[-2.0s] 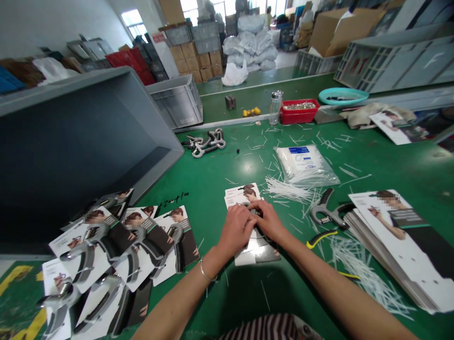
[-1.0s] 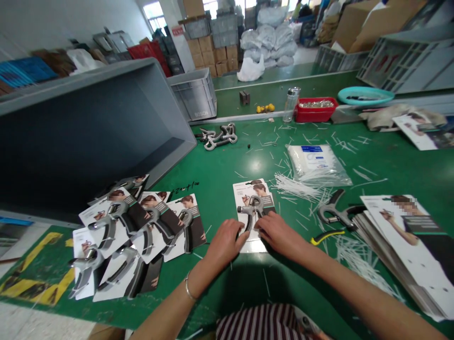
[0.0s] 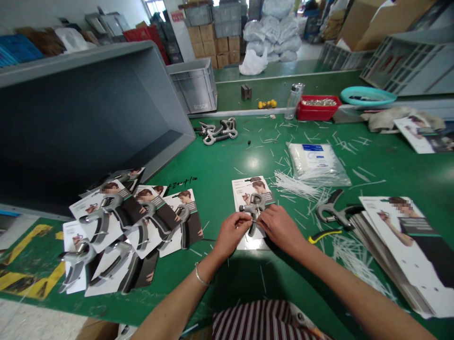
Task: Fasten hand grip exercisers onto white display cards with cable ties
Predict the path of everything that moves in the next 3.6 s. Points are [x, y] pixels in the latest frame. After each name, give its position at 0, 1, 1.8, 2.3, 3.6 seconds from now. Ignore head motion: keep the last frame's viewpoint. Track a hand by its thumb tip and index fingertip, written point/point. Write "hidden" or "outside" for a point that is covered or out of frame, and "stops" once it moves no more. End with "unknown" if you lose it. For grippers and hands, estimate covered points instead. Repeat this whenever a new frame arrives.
white printed display card: [253, 206] [254, 206] [255, 207] [254, 213] [245, 217]
yellow-handled cutting pliers: [323, 244] [323, 244] [318, 244] [308, 223] [270, 217]
left hand: [250, 222]/[251, 220] [252, 233]/[250, 224] [247, 211]/[238, 204] [246, 212]/[246, 211] [240, 215]/[237, 209]
right hand: [258, 221]/[261, 225] [254, 225]/[255, 228] [316, 250]/[310, 231] [328, 206]/[295, 205] [273, 223]/[263, 203]

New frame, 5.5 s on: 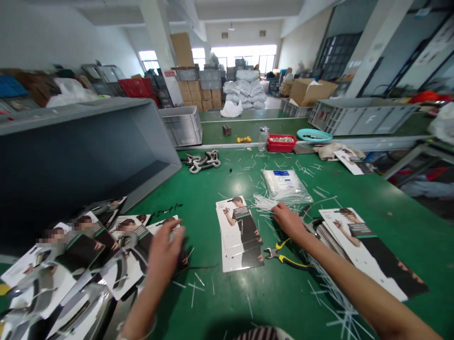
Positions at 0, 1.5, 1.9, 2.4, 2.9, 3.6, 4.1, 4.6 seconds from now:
white printed display card: [240, 234] [238, 232] [229, 229] [220, 229] [224, 231] stops
white cable tie: hidden [271, 203] [255, 214] [241, 211] [236, 220] [227, 228] [228, 228] [224, 231]
right hand: [276, 216]/[274, 215] [277, 208]/[275, 203] [258, 209]/[257, 213] [241, 210]/[242, 212] [235, 220]/[233, 221] [228, 228]/[226, 229] [229, 228]/[226, 229] [228, 233]/[223, 233]

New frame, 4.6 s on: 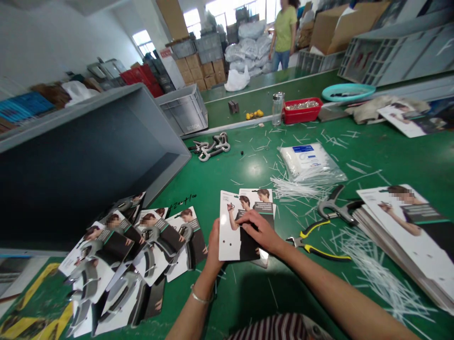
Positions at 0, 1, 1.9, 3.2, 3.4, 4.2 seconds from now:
white printed display card: [239, 226] [241, 225] [265, 233] [263, 233] [263, 236] [263, 242]
white cable tie: hidden [264, 175] [263, 197] [248, 206] [246, 210] [243, 218]
left hand: [231, 229]/[229, 222] [229, 232]/[230, 224] [239, 212]/[243, 210] [235, 233]/[240, 233] [234, 244]/[243, 243] [242, 231]/[245, 226]
right hand: [244, 225]/[238, 225] [264, 179]/[264, 181] [266, 197]/[264, 195] [249, 208]/[249, 209] [247, 211]/[246, 212] [243, 220]/[242, 221]

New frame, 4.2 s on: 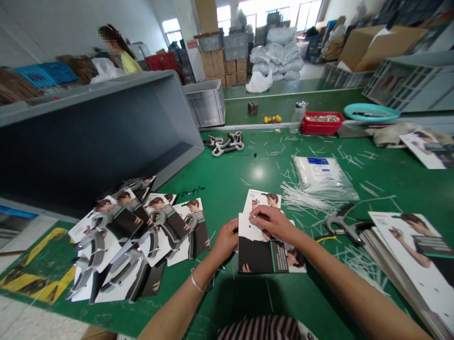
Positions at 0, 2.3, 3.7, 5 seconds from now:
white printed display card: [270, 245] [259, 230] [269, 243] [262, 227]
gray and black hand grip: hidden [232, 198] [269, 226] [264, 229]
gray and black hand grip: hidden [219, 176] [208, 181] [208, 181]
left hand: [249, 230]/[253, 226] [238, 185]/[236, 180] [265, 244]/[272, 241] [263, 216]/[266, 214]
right hand: [252, 220]/[251, 220] [280, 243]/[270, 243] [282, 225]/[279, 236] [269, 234]/[269, 235]

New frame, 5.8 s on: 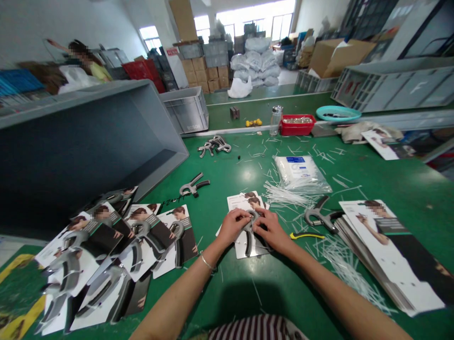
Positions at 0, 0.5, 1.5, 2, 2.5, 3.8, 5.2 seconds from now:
yellow-handled cutting pliers: [302, 244] [302, 244] [302, 244] [302, 244] [302, 244] [302, 244] [282, 242]
left hand: [249, 219]/[251, 218] [251, 221]/[252, 222] [248, 252]/[244, 244] [235, 244]/[239, 247] [246, 243]/[248, 243] [250, 247]/[250, 251] [243, 230]/[241, 222]
right hand: [254, 227]/[254, 229] [253, 225]/[253, 228] [256, 246]/[257, 249] [249, 243]/[251, 246] [254, 244]/[255, 245] [255, 249]/[254, 249] [284, 253]/[277, 235]

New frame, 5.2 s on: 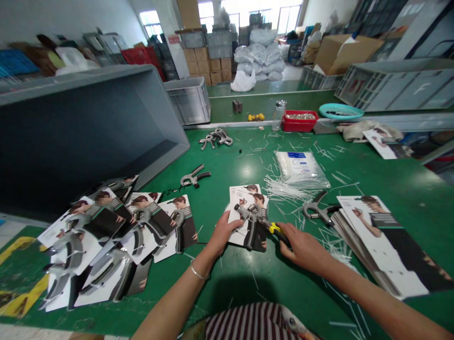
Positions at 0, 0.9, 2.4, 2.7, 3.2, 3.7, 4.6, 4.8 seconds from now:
yellow-handled cutting pliers: [279, 232] [268, 238] [298, 252] stops
white printed display card: [248, 220] [246, 218] [131, 215] [151, 205] stops
gray and black hand grip: [250, 218] [248, 215] [136, 212] [153, 203] stops
white printed display card: hidden hidden [248, 210] [245, 207] [246, 211] [245, 205] [232, 225] [236, 226]
white cable tie: hidden hidden hidden [290, 197] [265, 213] [255, 218] [245, 214] [249, 220]
left hand: [243, 220]/[240, 212] [241, 216]/[238, 211] [186, 209]/[185, 203] [233, 213]/[231, 204] [230, 204]/[235, 202] [234, 204]/[235, 196] [229, 221]/[229, 214] [232, 224]/[233, 214]
right hand: [281, 242]/[274, 226] [271, 245]/[264, 234] [293, 204]/[293, 204] [295, 198]/[295, 201] [270, 206]/[267, 209] [256, 213]/[252, 215] [247, 214]/[248, 213] [242, 220]/[240, 220]

